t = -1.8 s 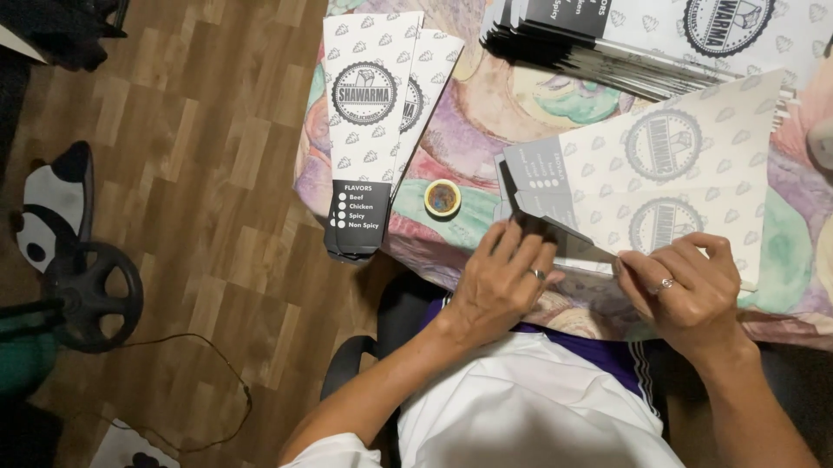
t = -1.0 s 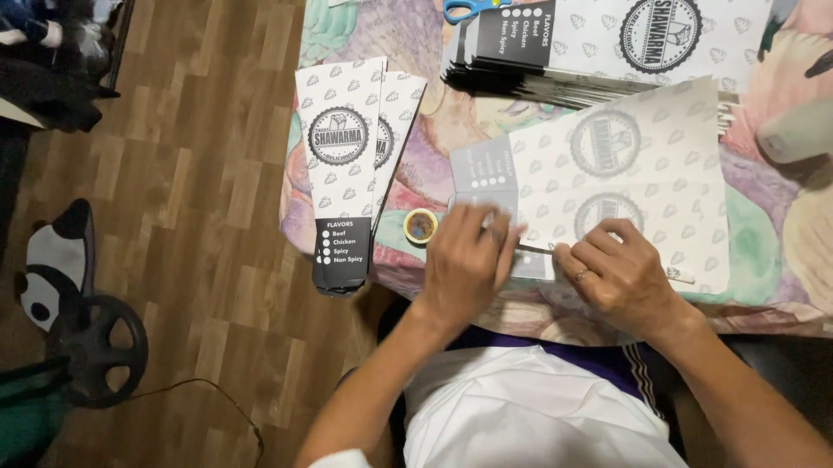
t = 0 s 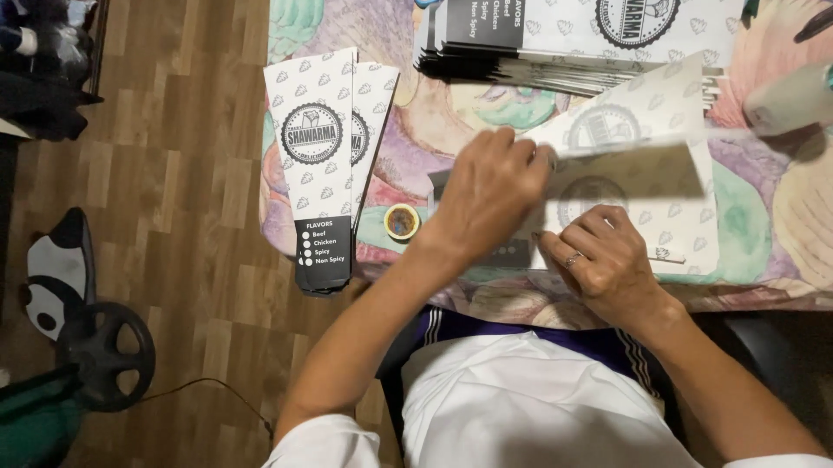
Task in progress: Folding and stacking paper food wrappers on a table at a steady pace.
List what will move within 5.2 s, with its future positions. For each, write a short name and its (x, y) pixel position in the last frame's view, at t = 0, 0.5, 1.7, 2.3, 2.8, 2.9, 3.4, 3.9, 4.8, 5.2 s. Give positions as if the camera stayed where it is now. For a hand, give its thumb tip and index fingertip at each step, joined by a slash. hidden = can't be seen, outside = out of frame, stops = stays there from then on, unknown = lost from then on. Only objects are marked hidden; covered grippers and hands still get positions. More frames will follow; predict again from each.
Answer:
white and black shawarma paper wrapper: (592, 175) (580, 209) (580, 234) (586, 213) (583, 213) (582, 212) (581, 212) (579, 212) (582, 211) (602, 205)
left hand: (531, 159)/(532, 165) (532, 230)/(534, 222) (498, 253)/(503, 248) (498, 222)/(508, 231) (490, 229)/(503, 222) (488, 228)/(499, 222) (490, 227)/(496, 227) (480, 226)/(502, 227) (552, 272)/(552, 229) (535, 263)/(554, 229)
right hand: (544, 237)/(547, 240) (575, 270)/(561, 256) (586, 287)/(567, 259) (611, 248)/(578, 243) (626, 254)/(609, 248) (629, 255)/(618, 248) (644, 263)/(639, 251) (642, 245)/(648, 247) (644, 263)/(633, 250) (457, 241)/(449, 213)

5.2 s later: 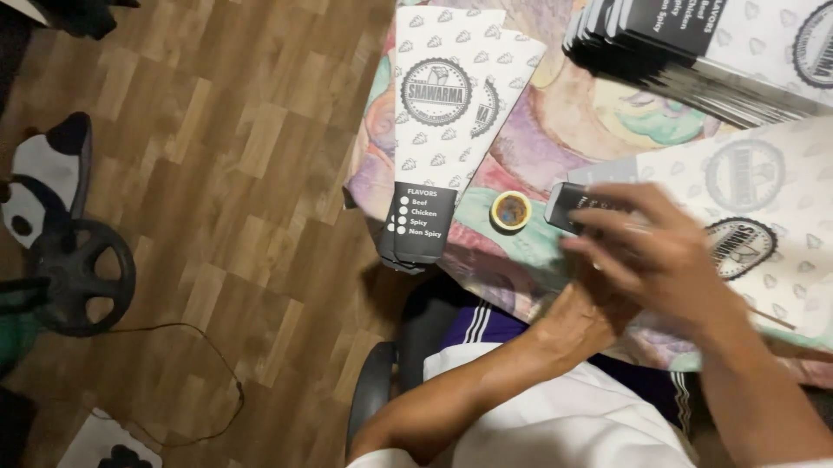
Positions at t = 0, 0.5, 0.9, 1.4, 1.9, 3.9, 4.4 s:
white and black shawarma paper wrapper: (722, 243) (677, 234) (716, 241) (692, 239) (715, 237) (431, 110) (447, 109)
white and black shawarma paper wrapper: (729, 182) (729, 182) (729, 182) (729, 182) (729, 182) (729, 182) (738, 222)
small yellow tape roll: (510, 211) (677, 231) (574, 185) (802, 234) (553, 193) outside outside
left hand: (624, 286)/(655, 256) (610, 290)/(652, 272) (620, 295)/(655, 283) (610, 284)/(680, 259) (618, 313)/(650, 289) (461, 169)/(402, 154) (559, 221)/(554, 183)
right hand: (576, 247)/(578, 215) (700, 252)/(668, 233) (586, 206)/(571, 186) (812, 268)/(809, 232) (555, 210)/(547, 196) outside (736, 311)/(753, 302)

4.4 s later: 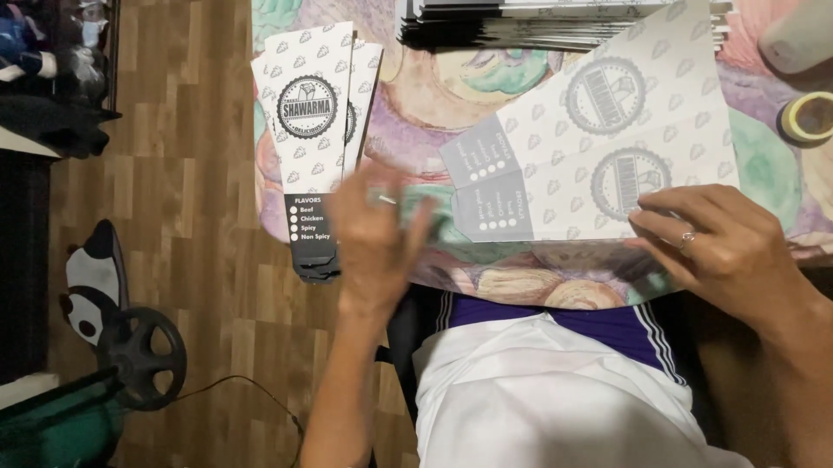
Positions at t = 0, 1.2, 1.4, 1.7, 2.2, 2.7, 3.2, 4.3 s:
left hand: (432, 199)/(400, 169) (498, 228)/(503, 223) (478, 234)/(479, 230) (470, 236)/(470, 232) (475, 232)/(475, 228) (467, 226)/(463, 232) (472, 223)/(466, 228) (501, 262)/(528, 231)
right hand: (632, 233)/(639, 220) (548, 234)/(544, 235) (545, 244)/(536, 242) (539, 246)/(529, 240) (553, 244)/(533, 230) (538, 227)/(541, 224) (539, 226)/(545, 227) (574, 229)/(578, 228)

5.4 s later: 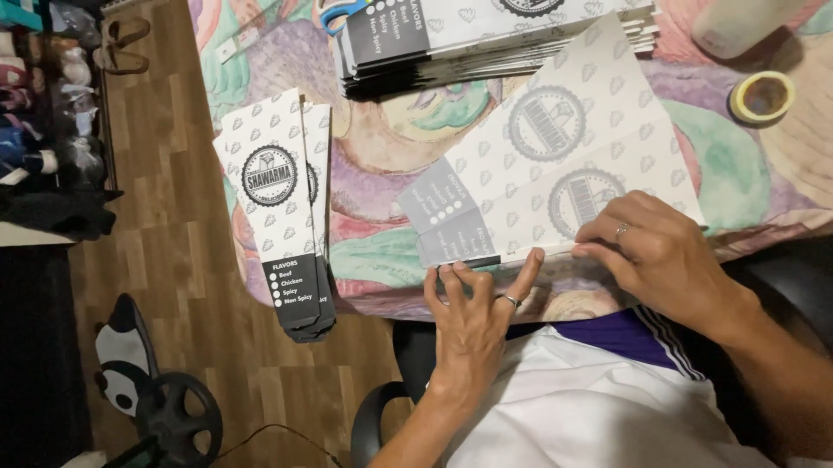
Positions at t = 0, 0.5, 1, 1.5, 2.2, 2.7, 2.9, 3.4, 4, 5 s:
small yellow tape roll: (763, 97) (763, 97) (763, 97) (763, 97) (749, 97) (700, 225) (575, 252) (611, 231) (727, 209) (597, 244)
left hand: (463, 286)/(539, 254) (459, 290)/(545, 253) (464, 286)/(552, 249) (463, 290)/(548, 251) (472, 294)/(549, 253) (473, 290)/(546, 250) (479, 288)/(546, 250) (477, 292)/(548, 250) (474, 290)/(546, 249) (476, 289)/(502, 258)
right hand: (577, 246)/(586, 240) (576, 236)/(585, 235) (607, 236)/(621, 231) (639, 226)/(658, 221) (720, 124)/(755, 116) (687, 249)/(693, 226) (579, 272)/(580, 256) (614, 251)/(621, 233) (714, 218)/(731, 204) (584, 269)/(588, 235)

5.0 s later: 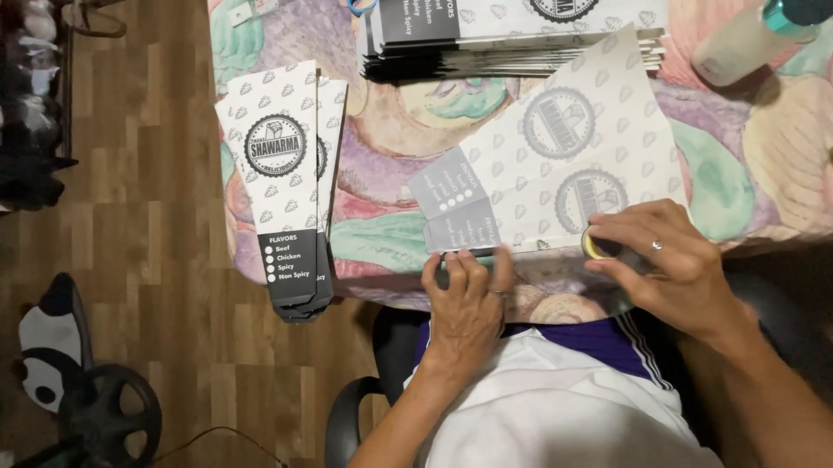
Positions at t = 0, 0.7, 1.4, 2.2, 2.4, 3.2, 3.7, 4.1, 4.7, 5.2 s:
white and black shawarma paper wrapper: (557, 169) (556, 171) (552, 176) (553, 174) (556, 175) (567, 175) (576, 215) stops
small yellow tape roll: (597, 243) (483, 253) (460, 254) (376, 223) (362, 218) stops
left hand: (477, 280)/(508, 249) (502, 289)/(504, 251) (464, 278)/(464, 267) (382, 227)/(387, 193) (449, 171)/(451, 155) (498, 135)/(510, 145) (556, 258)/(554, 250) (553, 259)/(550, 253) (495, 257)/(502, 255) (489, 261)/(500, 254)
right hand: (585, 265)/(593, 231) (484, 267)/(487, 219) (566, 256)/(557, 250) (558, 258)/(560, 251) (558, 259)/(559, 252) (559, 258)/(560, 253) (591, 278)/(586, 264) (609, 263)/(588, 247) (601, 257)/(590, 249) (639, 254)/(613, 244)

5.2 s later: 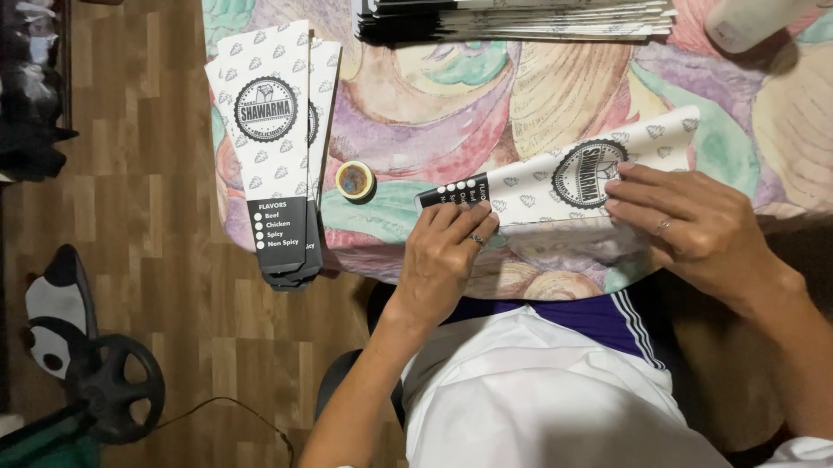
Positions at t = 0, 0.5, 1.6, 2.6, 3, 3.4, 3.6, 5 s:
white and black shawarma paper wrapper: (568, 181) (565, 182) (564, 183) (567, 184) (572, 181) (579, 177) (586, 177) (565, 182)
small yellow tape roll: (354, 179) (354, 179) (354, 179) (354, 179) (354, 179) (354, 179) (352, 177) (656, 119)
left hand: (482, 225)/(493, 217) (474, 217)/(490, 217) (476, 221)/(485, 214) (487, 218)/(494, 226) (497, 236)/(522, 209) (517, 247)/(523, 238) (529, 253)/(555, 233) (490, 237)/(556, 208)
right hand: (638, 220)/(611, 208) (646, 216)/(633, 206) (676, 219)/(664, 207) (689, 234)/(650, 207) (667, 239)/(657, 200) (486, 201)/(480, 170) (367, 200)/(357, 181) (663, 149)/(643, 118)

